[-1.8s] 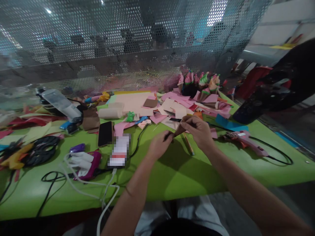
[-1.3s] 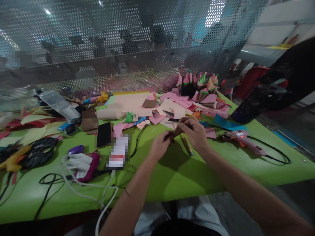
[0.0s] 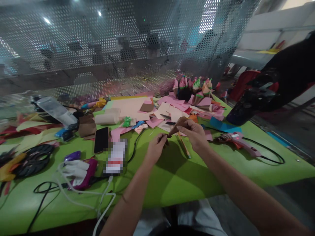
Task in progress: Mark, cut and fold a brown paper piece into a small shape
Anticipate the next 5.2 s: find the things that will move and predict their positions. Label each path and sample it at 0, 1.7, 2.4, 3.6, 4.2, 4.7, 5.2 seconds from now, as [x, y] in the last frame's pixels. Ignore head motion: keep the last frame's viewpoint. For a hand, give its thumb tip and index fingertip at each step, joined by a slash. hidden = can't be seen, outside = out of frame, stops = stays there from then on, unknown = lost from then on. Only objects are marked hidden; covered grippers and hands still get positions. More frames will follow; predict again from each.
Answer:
brown paper piece: [176, 128] [176, 129] [173, 131] [171, 135] [168, 131] [167, 132] [168, 129]
left hand: [167, 136]/[170, 140] [167, 139]/[169, 143] [171, 137]/[172, 140] [171, 138]/[170, 142] [166, 132]/[166, 139] [160, 130]/[164, 139] unknown

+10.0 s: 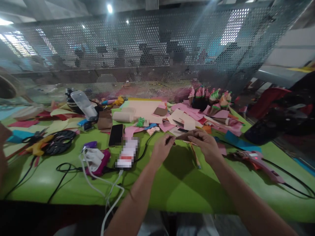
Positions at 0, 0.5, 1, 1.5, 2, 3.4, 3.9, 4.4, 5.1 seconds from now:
brown paper piece: [184, 137] [184, 137] [184, 140] [180, 139] [183, 136] [187, 140] [189, 142] [188, 141] [184, 143]
left hand: [174, 138]/[175, 142] [175, 137]/[176, 141] [180, 142]/[179, 150] [176, 137]/[173, 146] [179, 139]/[184, 140] [181, 143]/[181, 148] [182, 150]/[183, 153] [184, 147]/[182, 152] [186, 146]/[186, 147]
right hand: [188, 136]/[192, 141] [188, 136]/[188, 139] [185, 139]/[188, 142] [181, 144]/[184, 145] [185, 139]/[189, 140] [189, 136]/[193, 139] [189, 137]/[194, 141] unknown

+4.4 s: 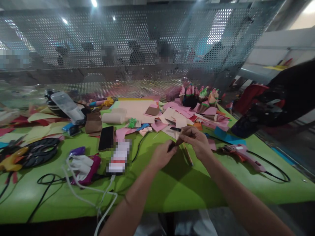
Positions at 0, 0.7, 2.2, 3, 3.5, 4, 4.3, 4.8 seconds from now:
brown paper piece: [180, 140] [176, 142] [167, 134] [157, 129] [157, 128] [164, 131] [165, 132] [167, 132]
red-handled scissors: hidden hidden hidden hidden hidden hidden [203, 128] [196, 142]
blue utility knife: hidden [199, 134] [199, 134] [172, 128] [161, 146] stops
left hand: [177, 147]/[175, 151] [179, 145]/[179, 146] [164, 133]/[163, 141] [154, 128]/[153, 138] [153, 129]/[153, 138] [159, 132]/[160, 138] [160, 132]/[161, 139] [162, 132]/[162, 139]

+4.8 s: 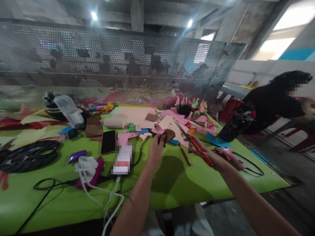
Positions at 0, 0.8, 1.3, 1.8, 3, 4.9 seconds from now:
brown paper piece: [169, 135] [169, 135] [169, 135] [171, 136] [173, 141] [168, 135]
red-handled scissors: [194, 144] [189, 149] [189, 150] [192, 152] [200, 155] hidden
left hand: [164, 135]/[164, 142] [164, 136]/[165, 142] [164, 136]/[165, 142] [166, 137]/[165, 144] [171, 139]/[169, 147] [167, 135]/[166, 139]
right hand: [188, 150]/[183, 139] [183, 152]/[178, 146] [183, 152]/[179, 147] [185, 153]/[182, 151] [192, 158]/[189, 151] unknown

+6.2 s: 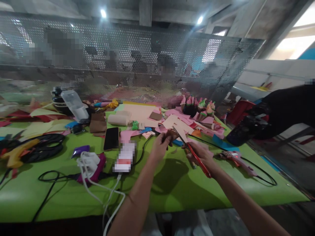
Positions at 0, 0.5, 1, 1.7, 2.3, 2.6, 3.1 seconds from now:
brown paper piece: [172, 134] [173, 136] [174, 138] [172, 136] [171, 137] [175, 140] [177, 141]
red-handled scissors: [192, 152] [197, 155] [202, 158] [200, 138] [205, 138] stops
left hand: [171, 136]/[170, 139] [172, 137]/[171, 140] [173, 139]/[171, 143] [178, 141]/[175, 138] [177, 147]/[174, 133] [181, 147]/[177, 133] [176, 139]/[177, 144]
right hand: [186, 153]/[181, 148] [187, 155]/[186, 151] [191, 158]/[191, 154] [197, 139]/[195, 134] [173, 142]/[173, 138] [177, 141]/[181, 143] [181, 139]/[182, 140]

